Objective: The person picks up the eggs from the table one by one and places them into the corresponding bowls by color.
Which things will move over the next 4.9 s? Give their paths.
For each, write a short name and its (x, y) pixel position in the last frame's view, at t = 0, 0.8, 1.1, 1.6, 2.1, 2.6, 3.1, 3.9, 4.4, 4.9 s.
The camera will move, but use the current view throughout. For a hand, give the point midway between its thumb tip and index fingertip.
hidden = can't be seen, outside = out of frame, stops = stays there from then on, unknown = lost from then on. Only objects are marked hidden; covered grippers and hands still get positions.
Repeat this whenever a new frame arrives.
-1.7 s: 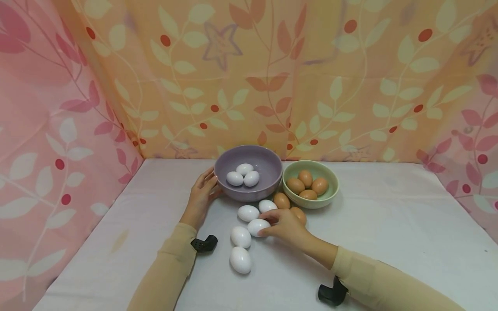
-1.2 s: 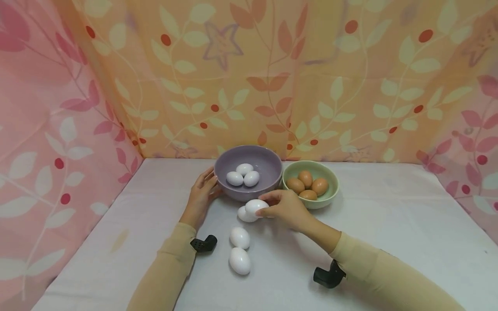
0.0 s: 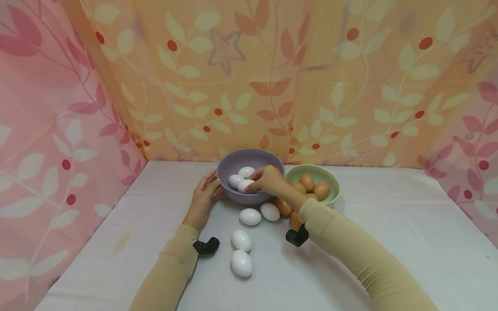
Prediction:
white egg: (241, 240) (241, 240) (241, 240) (241, 240) (241, 240) (241, 240) (241, 240) (241, 240) (242, 233) (243, 197)
right hand: (246, 186) (246, 190) (243, 184) (243, 200) (247, 221) (244, 231) (240, 237) (236, 239) (237, 233) (237, 197)

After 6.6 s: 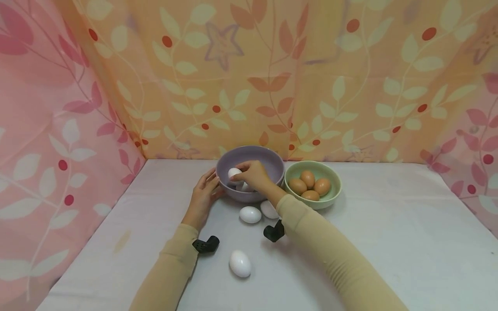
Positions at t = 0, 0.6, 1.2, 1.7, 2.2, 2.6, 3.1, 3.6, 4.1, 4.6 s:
white egg: (240, 263) (240, 263) (240, 263) (240, 263) (240, 263) (240, 263) (239, 264) (238, 265) (238, 264) (243, 226)
right hand: (231, 174) (233, 180) (233, 174) (239, 215) (240, 244) (240, 253) (237, 262) (233, 266) (233, 264) (238, 226)

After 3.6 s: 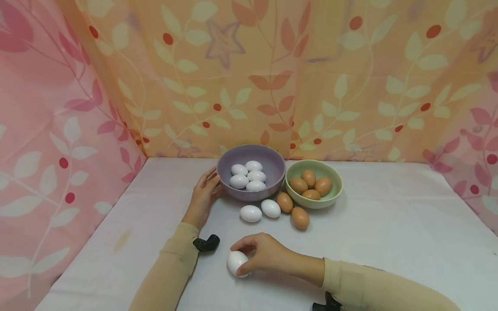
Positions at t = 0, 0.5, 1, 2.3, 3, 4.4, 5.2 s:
white egg: (238, 263) (238, 262) (243, 225) (240, 178) (240, 183) stops
right hand: (233, 265) (233, 263) (238, 225) (236, 176) (237, 184) (270, 196) (268, 207)

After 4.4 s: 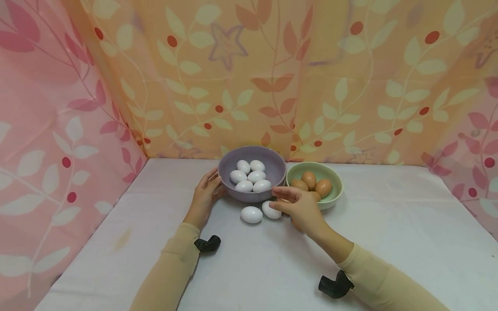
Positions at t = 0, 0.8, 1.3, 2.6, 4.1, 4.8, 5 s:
white egg: (272, 210) (270, 210) (264, 215) (249, 188) (230, 179) stops
right hand: (271, 197) (269, 208) (264, 213) (249, 185) (229, 178) stops

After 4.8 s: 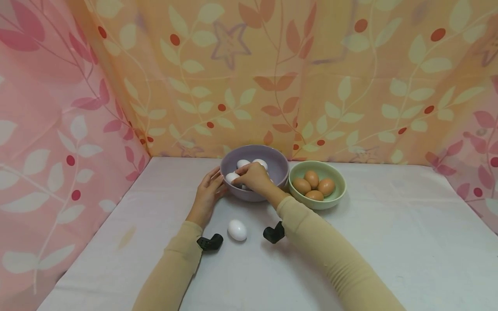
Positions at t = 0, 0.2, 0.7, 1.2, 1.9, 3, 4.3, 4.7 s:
white egg: (237, 230) (237, 230) (237, 230) (237, 230) (237, 230) (237, 230) (237, 230) (238, 203)
right hand: (231, 178) (231, 179) (234, 181) (232, 175) (241, 208) (234, 227) (233, 230) (234, 202)

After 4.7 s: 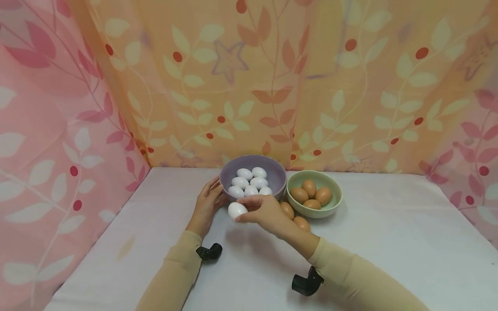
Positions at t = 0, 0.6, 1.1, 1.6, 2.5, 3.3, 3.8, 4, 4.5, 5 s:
white egg: (237, 212) (251, 183) (253, 179) (257, 181) (251, 188) stops
right hand: (234, 211) (248, 181) (250, 177) (254, 180) (291, 199) (305, 219) (306, 225) (304, 227) (298, 225) (296, 224)

